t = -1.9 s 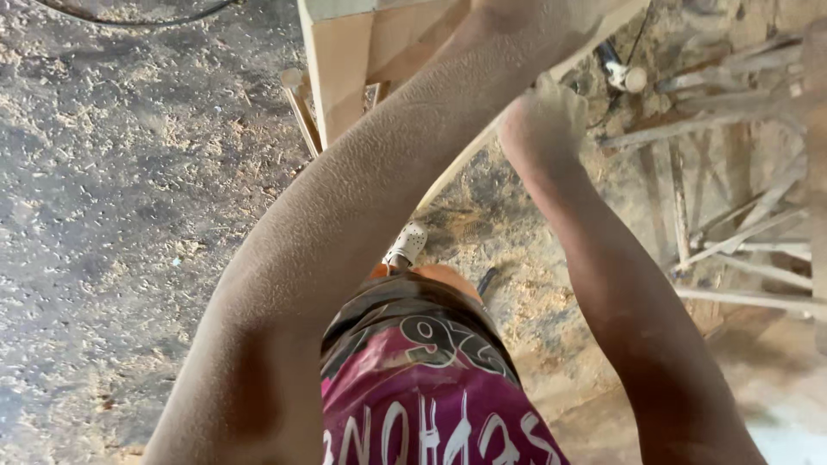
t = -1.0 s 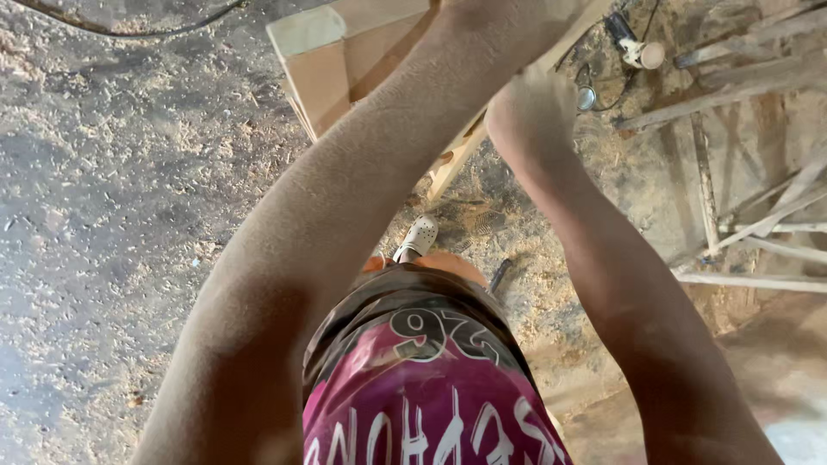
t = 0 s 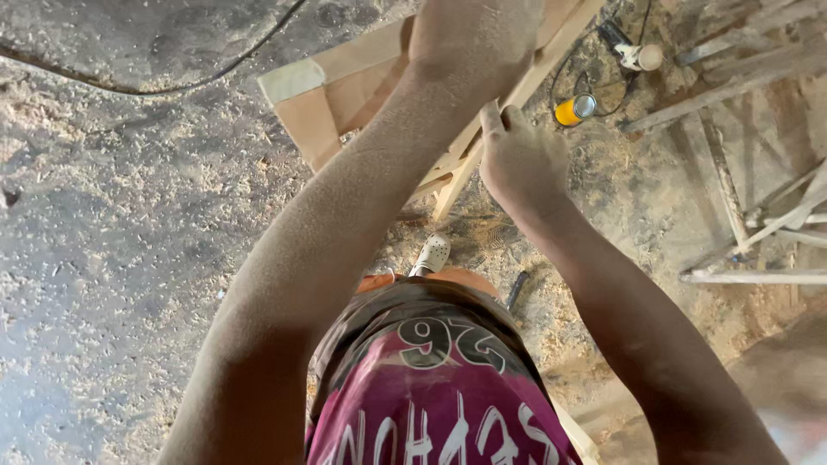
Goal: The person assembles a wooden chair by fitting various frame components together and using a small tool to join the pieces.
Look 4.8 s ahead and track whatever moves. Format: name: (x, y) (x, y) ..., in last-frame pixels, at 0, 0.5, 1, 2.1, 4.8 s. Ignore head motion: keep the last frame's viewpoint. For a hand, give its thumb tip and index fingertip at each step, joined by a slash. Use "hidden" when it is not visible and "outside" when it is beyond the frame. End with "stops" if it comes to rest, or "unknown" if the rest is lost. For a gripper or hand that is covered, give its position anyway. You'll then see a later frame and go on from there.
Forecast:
wooden chair frame: (439, 110) (436, 111) hidden (558, 167) (510, 165)
small dark red sanding tool: hidden (535, 204) (499, 219) (447, 205) (436, 187)
right hand: (489, 122)/(498, 110) (552, 235)/(540, 203) (516, 251)/(510, 218) (455, 214)/(433, 201) (441, 184)/(439, 176)

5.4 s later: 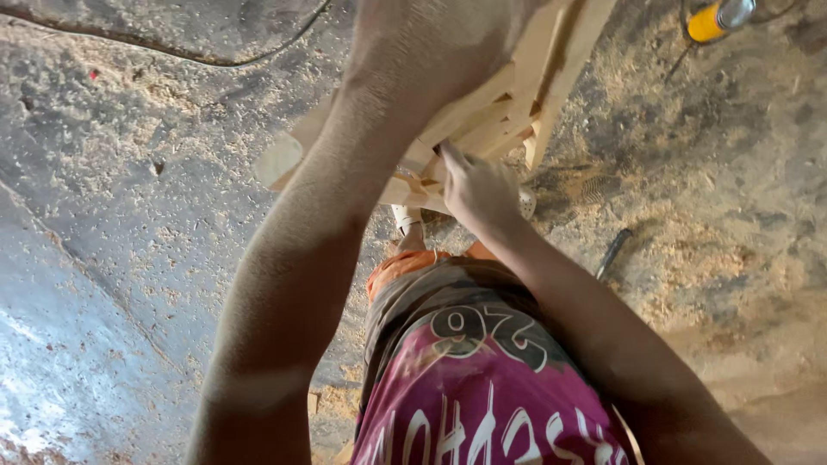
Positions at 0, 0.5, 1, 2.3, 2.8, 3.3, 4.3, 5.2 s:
wooden chair frame: (471, 117) (465, 117) (462, 112) (447, 100) (437, 105) (428, 111) (488, 93) (470, 90)
small dark red sanding tool: (441, 149) (445, 151) (509, 99) (499, 103) (479, 98) (497, 127) (489, 175) (501, 122)
right hand: (445, 159)/(445, 150) (453, 172)/(445, 149) (487, 134)/(488, 133) (489, 111)/(494, 88) (489, 130)/(478, 96) (511, 163)/(506, 132) (496, 187)/(481, 173) (508, 145)/(501, 118)

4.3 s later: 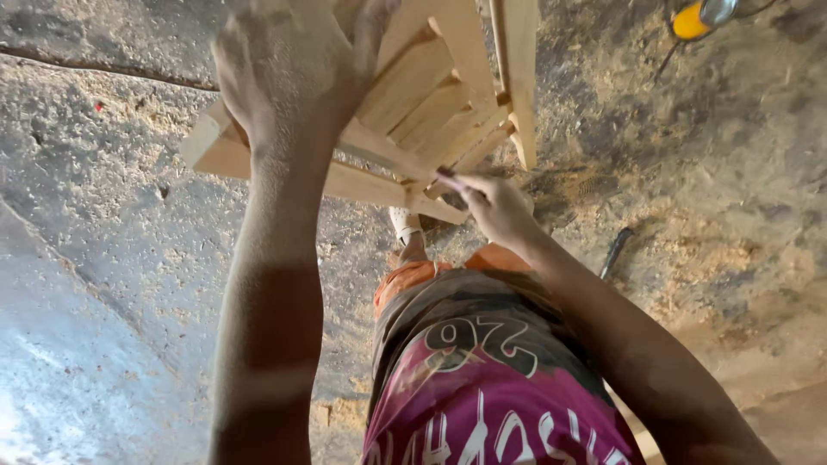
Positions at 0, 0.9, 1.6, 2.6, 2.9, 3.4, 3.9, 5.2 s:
wooden chair frame: (420, 103) (404, 107) (407, 110) (396, 100) (390, 104) (441, 143) (563, 233) (478, 208)
small dark red sanding tool: (447, 176) (457, 121) (448, 144) (461, 141) (459, 143) (565, 248) (602, 332) (639, 316)
left hand: (375, 17)/(296, 8) (385, 15)/(317, 16) (380, 22)/(311, 2) (361, 5)/outside (359, 6)/outside (416, 111)/(359, 95) (645, 354)/(631, 289) (619, 354)/(611, 309)
right hand: (454, 187)/(440, 174) (466, 142)/(457, 117) (472, 169)/(454, 146) (460, 145)/(449, 126) (472, 168)/(462, 141) (568, 255)/(565, 248) (604, 348)/(598, 332) (658, 342)/(643, 320)

